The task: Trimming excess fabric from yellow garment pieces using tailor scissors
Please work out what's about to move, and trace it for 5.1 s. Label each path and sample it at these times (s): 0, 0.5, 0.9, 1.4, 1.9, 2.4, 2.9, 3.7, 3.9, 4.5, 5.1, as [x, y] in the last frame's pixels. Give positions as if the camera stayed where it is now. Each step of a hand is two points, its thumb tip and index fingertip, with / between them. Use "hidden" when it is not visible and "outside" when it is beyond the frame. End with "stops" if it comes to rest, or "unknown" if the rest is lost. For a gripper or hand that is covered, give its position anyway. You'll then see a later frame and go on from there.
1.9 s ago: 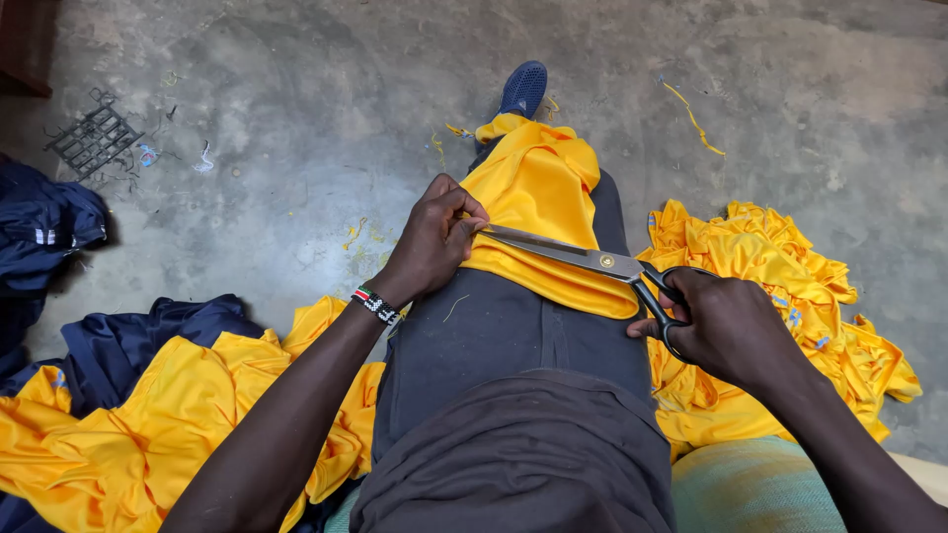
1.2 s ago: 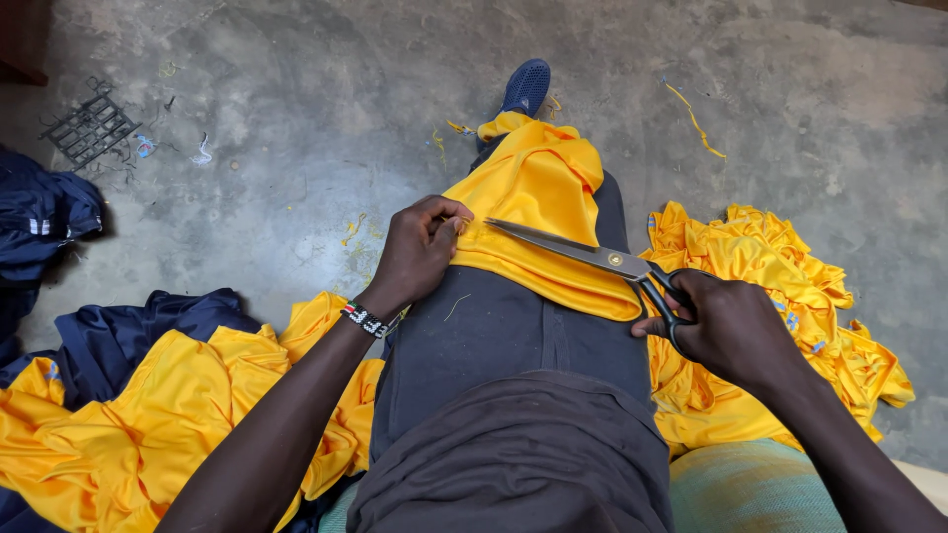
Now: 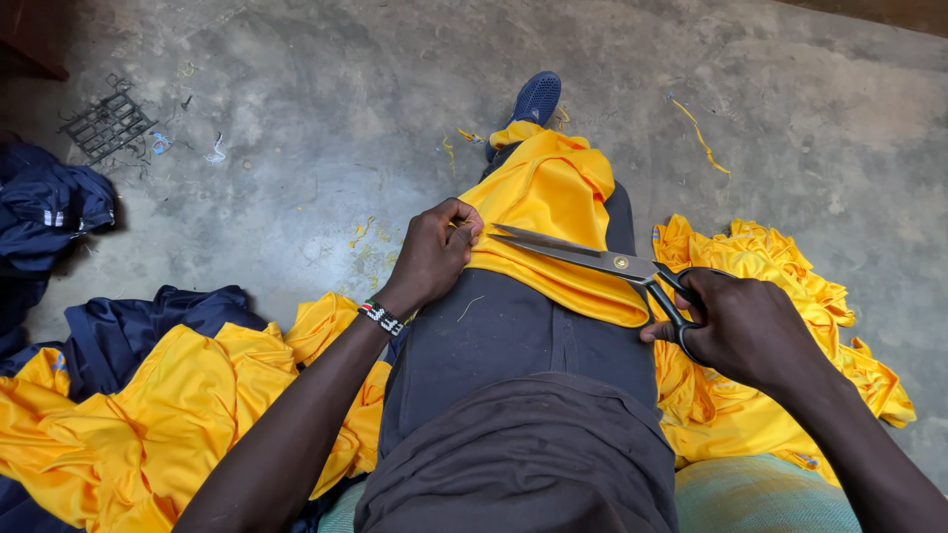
large black-handled tailor scissors: [619, 264] [589, 259] [587, 259] [520, 191] [536, 161] [891, 213] [638, 231] [658, 309] [679, 337] [705, 371] [682, 354]
yellow jersey shirt: [544, 212] [541, 211] [542, 212] [524, 213] [518, 208] [600, 183] [551, 217] [567, 213] [569, 205] [577, 205] [580, 204]
left hand: [473, 223]/[479, 231] [468, 224]/[473, 227] [468, 218]/[470, 226] [441, 261]/[416, 214] [430, 197]/[432, 182] [455, 127]/[477, 100] [586, 303]/[589, 298] [634, 314]/[610, 280] [625, 310]/[601, 269] [617, 316]/[599, 277] [619, 324]/[604, 293]
right hand: [640, 339]/[704, 317] [626, 315]/[665, 286] [646, 311]/[657, 290] [532, 269]/[561, 248] [577, 223]/[575, 213] [800, 291]/[835, 294] [614, 310]/[639, 307] [660, 391]/[692, 379] [683, 423]/[741, 409] [708, 458]/[770, 446] [677, 440]/[750, 420]

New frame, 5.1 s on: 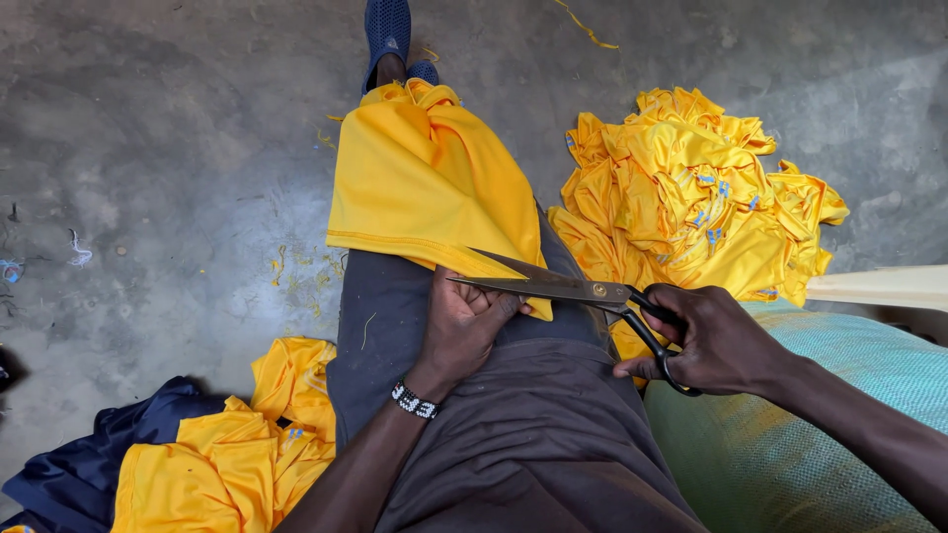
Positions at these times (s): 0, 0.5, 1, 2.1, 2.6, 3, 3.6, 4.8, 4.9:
large black-handled tailor scissors: [597, 292] [591, 293] [576, 285] [566, 286] [561, 282] [551, 279] [549, 243] [573, 181] [577, 169]
yellow jersey shirt: [432, 187] [431, 183] [426, 184] [427, 190] [430, 194] [429, 193] [428, 197] [446, 207] [450, 202]
left hand: [521, 295]/[497, 267] [500, 282]/[484, 261] [504, 286]/[481, 257] [480, 277]/[451, 257] [492, 283]/[461, 263] [497, 285]/[461, 253] [508, 287]/[485, 267] [364, 222]/[326, 197] [343, 212]/[347, 201]
right hand: [618, 379]/[676, 333] [613, 375]/[645, 343] [605, 363]/[633, 340] [589, 368]/[642, 336] [586, 365]/[642, 334] [569, 372]/[622, 328] [567, 338]/[631, 306] [591, 259]/[596, 251] [600, 248]/[610, 240]

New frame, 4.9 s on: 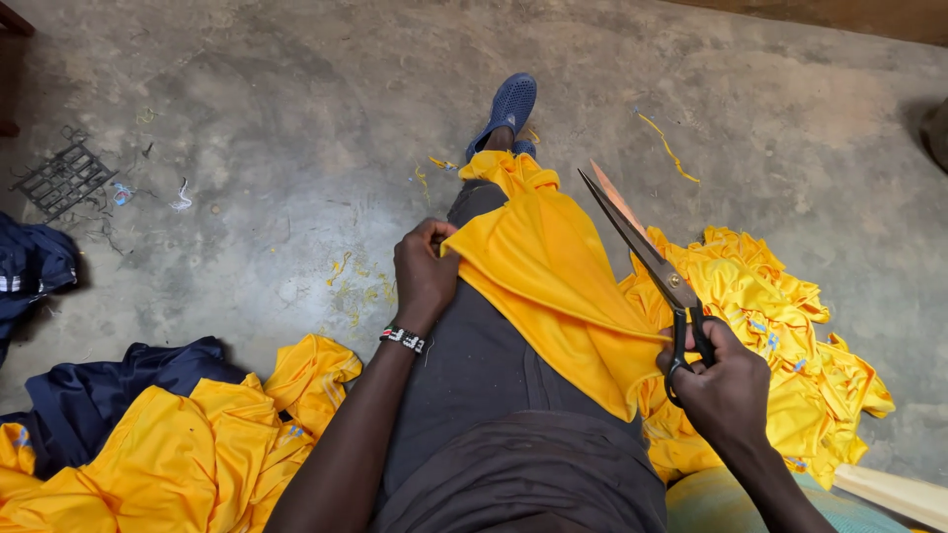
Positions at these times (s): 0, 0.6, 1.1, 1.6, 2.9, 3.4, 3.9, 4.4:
large black-handled tailor scissors: [670, 281] [635, 162] [652, 273] [790, 271] [510, 171] [507, 173] [526, 171] [527, 179]
yellow jersey shirt: [548, 271] [565, 276] [577, 273] [624, 284] [578, 252] [581, 239] [587, 243] [588, 254]
left hand: [452, 247]/[460, 240] [538, 264]/[540, 252] [538, 214]/[528, 173] [522, 162]/[498, 133] [450, 216]/[456, 222] [451, 189]/[437, 171] [417, 204]/[425, 207] [460, 188]/[464, 192]
right hand: [671, 357]/[682, 353] [597, 246]/[613, 243] [618, 334]/[635, 331] [735, 340]/[744, 340] [497, 231]/[511, 226] [499, 238]/[508, 235] [505, 233]/[521, 232] [508, 241]/[523, 239]

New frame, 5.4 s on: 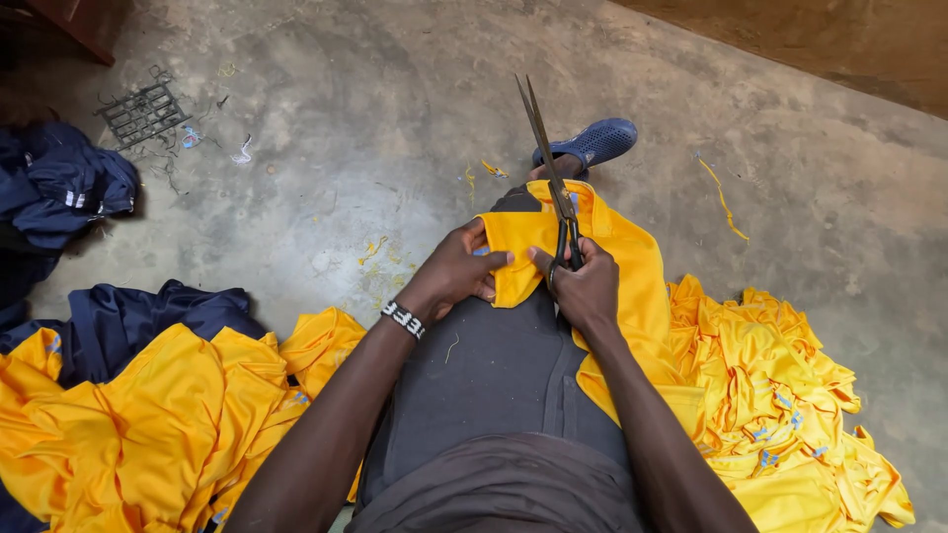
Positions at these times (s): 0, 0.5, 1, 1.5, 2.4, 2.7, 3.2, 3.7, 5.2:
large black-handled tailor scissors: [560, 192] [546, 226] [549, 227] [548, 231] [647, 280] [637, 267] [630, 266] [614, 297] [591, 303]
yellow jersey shirt: [630, 286] [628, 288] [629, 293] [631, 301] [617, 321] [618, 318] [616, 319] [614, 320] [612, 333]
left hand: [518, 255]/[493, 227] [509, 256]/[529, 231] [511, 267]/[523, 253] [513, 251]/[519, 260] [510, 249]/[518, 252] [510, 249]/[522, 252] [507, 249]/[522, 253] [501, 288]/[501, 260] [492, 280]/[497, 282]
right hand: [533, 249]/[563, 266] [529, 277]/[549, 287] [533, 280]/[554, 291] [533, 286]/[552, 296] [682, 354]/[733, 329] [683, 337]/[730, 303] [723, 306]/[723, 296] [639, 369]/[673, 355] [632, 364]/[676, 333]

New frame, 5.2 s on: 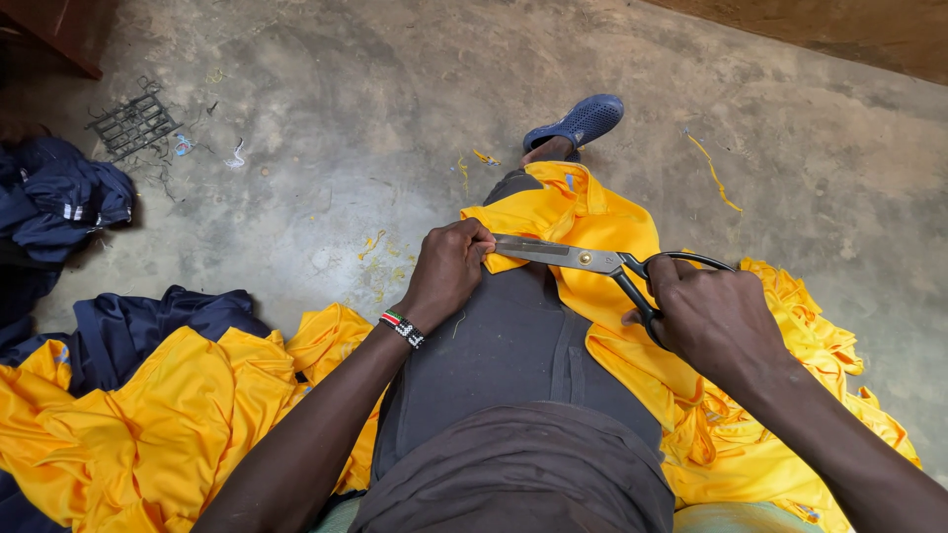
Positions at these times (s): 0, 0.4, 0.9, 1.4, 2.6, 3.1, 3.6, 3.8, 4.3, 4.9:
large black-handled tailor scissors: [585, 259] [606, 248] [597, 274] [594, 275] [589, 252] [603, 243] [596, 272] [591, 271] [576, 263] [575, 259]
yellow jersey shirt: [607, 286] [608, 282] [613, 267] [612, 266] [607, 271] [604, 272] [607, 250] stops
left hand: [488, 244]/[493, 246] [434, 222]/[447, 226] [490, 246]/[505, 237] [481, 222]/[489, 227] [487, 203]/[489, 209] [434, 222]/[424, 220] [488, 203]/[484, 214] stops
right hand: [629, 314]/[669, 280] [630, 314]/[684, 300] [621, 341]/[652, 336] [634, 343]/[641, 335] [634, 324]/[656, 308] [640, 314]/[657, 306] [595, 350]/[640, 335] [585, 344]/[628, 330] [567, 338]/[610, 328] [569, 333]/[611, 321]

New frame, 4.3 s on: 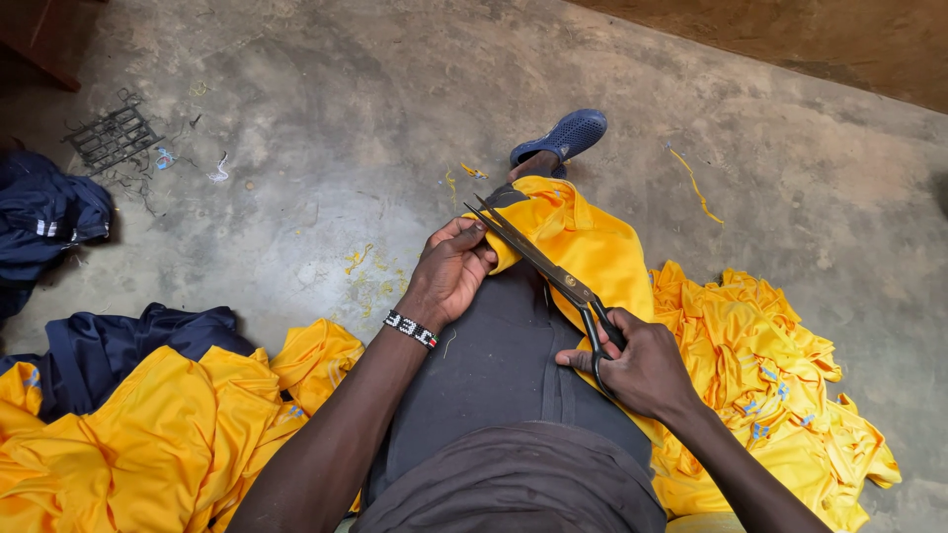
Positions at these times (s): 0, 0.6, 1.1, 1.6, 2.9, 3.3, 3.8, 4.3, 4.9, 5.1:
large black-handled tailor scissors: [569, 283] [568, 279] [556, 178] [576, 167] [565, 191] stops
yellow jersey shirt: [601, 269] [598, 265] [608, 261] [608, 273] [616, 273] stops
left hand: [484, 224]/[478, 230] [478, 221]/[473, 228] [522, 234]/[521, 243] [499, 235]/[504, 200] [419, 182]/[413, 210] [522, 254]/[521, 252] [426, 193]/[416, 168] [509, 261]/[505, 249] [490, 240]/[499, 245] [493, 238]/[498, 237]
right hand: [562, 358]/[604, 347] [563, 353]/[604, 341] [523, 256]/[549, 250] [557, 234]/[572, 243] [534, 249]/[551, 255] stops

